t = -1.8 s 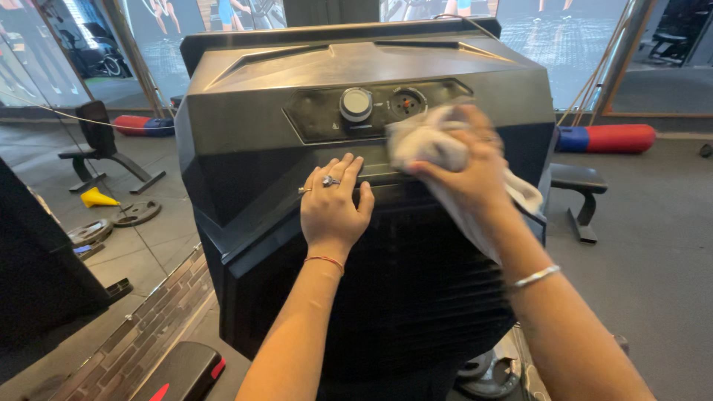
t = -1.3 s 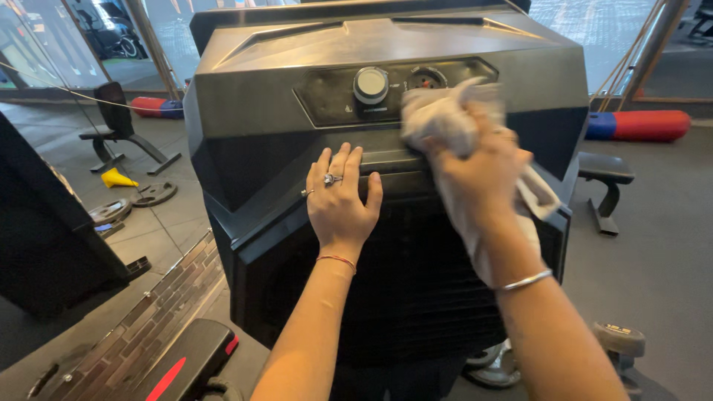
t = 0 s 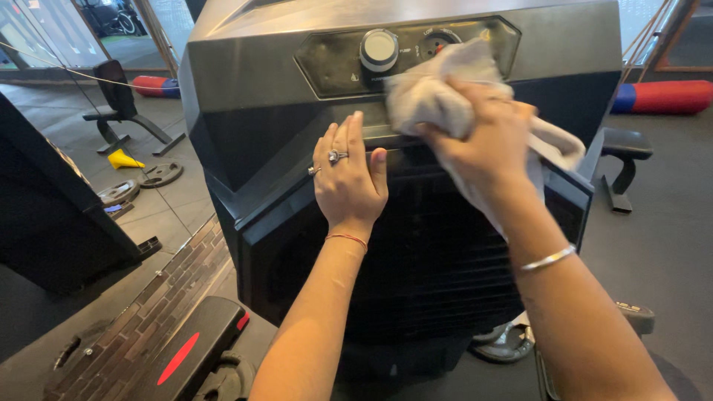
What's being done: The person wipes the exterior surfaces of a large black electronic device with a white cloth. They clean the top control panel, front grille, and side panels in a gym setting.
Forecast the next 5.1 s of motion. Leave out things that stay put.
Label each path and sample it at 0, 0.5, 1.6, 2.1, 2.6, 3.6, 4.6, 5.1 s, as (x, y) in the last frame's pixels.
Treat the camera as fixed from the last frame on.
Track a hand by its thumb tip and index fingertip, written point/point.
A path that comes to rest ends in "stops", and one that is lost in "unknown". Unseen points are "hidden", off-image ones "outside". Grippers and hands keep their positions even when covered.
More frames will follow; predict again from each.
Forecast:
white cleaning cloth: (446, 106) (422, 108) (588, 163) (399, 115) (528, 130) (375, 283) (526, 156) (348, 139)
left hand: (382, 146)/(357, 115) (377, 149)/(357, 120) (373, 146)/(359, 123) (354, 162)/(335, 128) (290, 203)/(286, 176) (320, 197)/(307, 178) (341, 140)/(336, 133) (299, 160)/(296, 167)
right hand: (418, 132)/(451, 82) (397, 135)/(418, 76) (571, 161)/(606, 142) (362, 161)/(386, 89) (496, 150)/(539, 114) (369, 308)/(350, 304) (495, 143)/(528, 83) (311, 166)/(305, 101)

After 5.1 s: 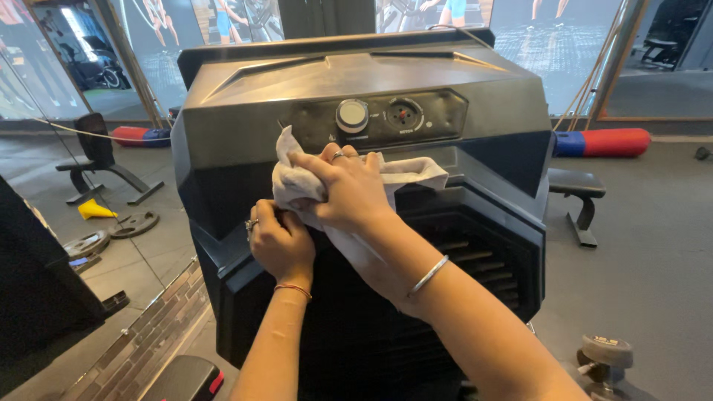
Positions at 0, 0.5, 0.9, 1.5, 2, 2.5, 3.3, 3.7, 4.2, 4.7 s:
white cleaning cloth: (329, 189) (452, 178) (448, 197) (315, 144) (299, 149) (289, 122) (222, 121) (207, 99) (259, 137) (306, 162)
left hand: (286, 208)/(283, 215) (289, 210)/(291, 212) (295, 211)/(294, 213) (281, 215)/(268, 191) (382, 143)/(342, 102) (351, 86)/(343, 79) (246, 119)/(226, 96) (216, 90)/(204, 84) (315, 111)/(308, 89) (346, 168)/(335, 152)
right hand: (297, 213)/(291, 159) (446, 160)/(459, 120) (435, 184)/(464, 141) (308, 135)/(330, 105) (384, 117)/(381, 101) (348, 132)/(373, 95) (346, 126)/(373, 95) (347, 125)/(380, 100) (348, 123)/(383, 103) (369, 117)/(389, 100)

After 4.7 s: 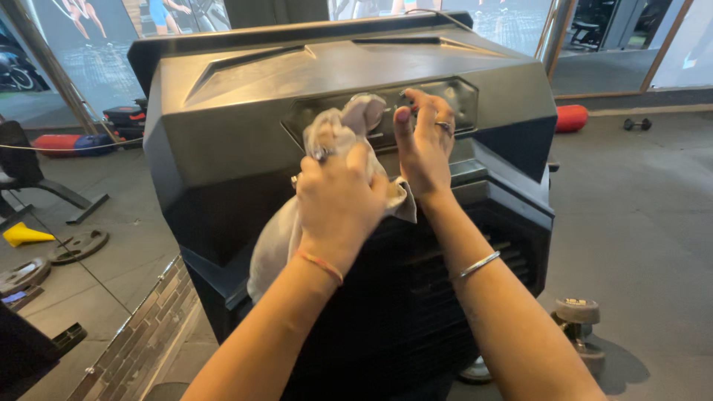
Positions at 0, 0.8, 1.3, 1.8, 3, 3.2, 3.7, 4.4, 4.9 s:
white cleaning cloth: (329, 167) (462, 113) (491, 86) (420, 105) (476, 117) (505, 92) (425, 70) (329, 57) (479, 46)
left hand: (376, 171)/(360, 154) (359, 93)/(360, 73) (349, 111)/(316, 93) (354, 122)/(309, 87) (361, 122)/(305, 85) (369, 124)/(305, 93) (368, 119)/(306, 93) (304, 90)/(288, 85) (310, 97)/(292, 90)
right hand: (400, 113)/(408, 94) (468, 136)/(454, 80) (489, 95)/(481, 64) (435, 139)/(396, 96) (491, 140)/(471, 104) (500, 115)/(494, 82) (414, 50)/(409, 50) (353, 70)/(331, 50) (489, 56)/(490, 29)

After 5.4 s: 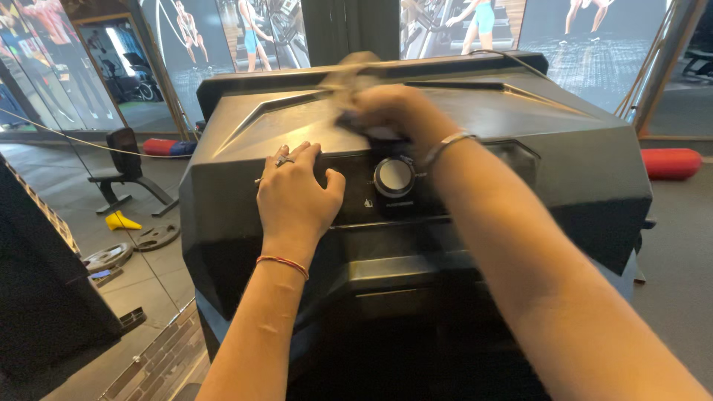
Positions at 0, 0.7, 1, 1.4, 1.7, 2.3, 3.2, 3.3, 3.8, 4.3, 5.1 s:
white cleaning cloth: (356, 89) (439, 74) (521, 79) (615, 153) (520, 256) (379, 273) (523, 245) (554, 248) (566, 253) (402, 284) (225, 368)
left hand: (329, 170)/(315, 148) (325, 168)/(312, 149) (321, 170)/(311, 149) (325, 173)/(312, 151) (355, 200)/(334, 168) (306, 317)/(270, 277) (570, 261)/(510, 223) (630, 280)/(594, 228) (630, 265)/(600, 227) (384, 273)/(353, 249) outside/(183, 398)
right hand: (346, 123)/(340, 99) (445, 99)/(437, 90) (539, 114)/(528, 100) (591, 236)/(606, 194) (535, 289)/(545, 240) (302, 351)/(282, 293) (552, 304)/(563, 249) (583, 318)/(606, 265) (585, 327)/(615, 268) (385, 315)/(401, 257) outside/(175, 396)

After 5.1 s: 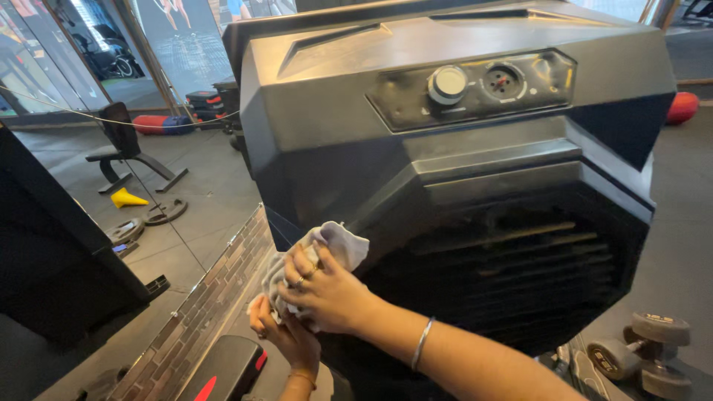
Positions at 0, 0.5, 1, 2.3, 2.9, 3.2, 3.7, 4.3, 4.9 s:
white cleaning cloth: (306, 267) (422, 183) (602, 158) (427, 176) (361, 223) (450, 170) (631, 172) (645, 232) (585, 286)
left hand: (288, 310)/(272, 296) (403, 191)/(375, 177) (625, 147)/(592, 116) (407, 178)/(373, 174) (332, 239)/(312, 236) (435, 168)/(403, 158) (691, 163)/(662, 130) (540, 297)/(556, 266) (462, 283)/(453, 247)
right hand: (306, 325)/(277, 284) (423, 225)/(421, 158) (582, 209)/(624, 144) (411, 223)/(424, 151) (371, 255)/(349, 211) (452, 209)/(454, 143) (623, 226)/(682, 161) (616, 225)/(685, 199) (560, 267)/(592, 229)

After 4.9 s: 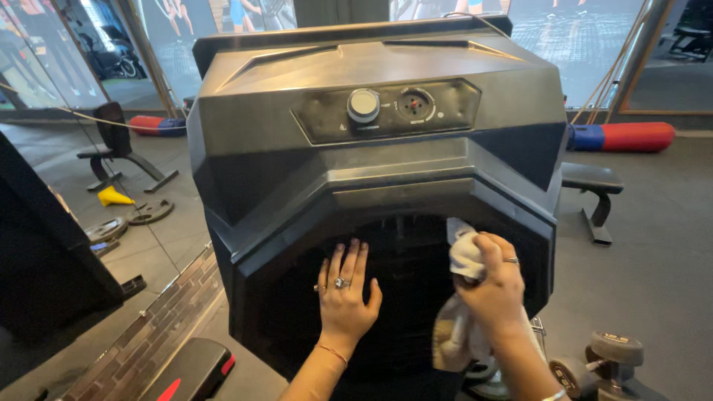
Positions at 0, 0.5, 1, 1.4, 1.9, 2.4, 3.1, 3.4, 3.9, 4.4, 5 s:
white cleaning cloth: (466, 284) (435, 312) (403, 315) (461, 302) (455, 321) (421, 327) (413, 321) (486, 312) (406, 321) (495, 320) (362, 333)
left hand: (373, 280)/(364, 246) (372, 275)/(365, 246) (373, 271)/(365, 244) (370, 251)/(363, 238) (371, 247)/(361, 236) (369, 247)/(359, 241) (372, 249)/(364, 243) (372, 250)/(365, 244) (370, 248)/(362, 240) (373, 247)/(361, 240) (292, 289)/(297, 278)
right hand: (452, 267)/(471, 234) (431, 280)/(430, 247) (397, 287)/(400, 254) (450, 273)/(463, 239) (456, 293)/(455, 257) (413, 304)/(419, 261) (405, 304)/(413, 264) (479, 283)/(497, 247) (401, 306)/(404, 262) (485, 283)/(508, 259) (367, 305)/(379, 273)

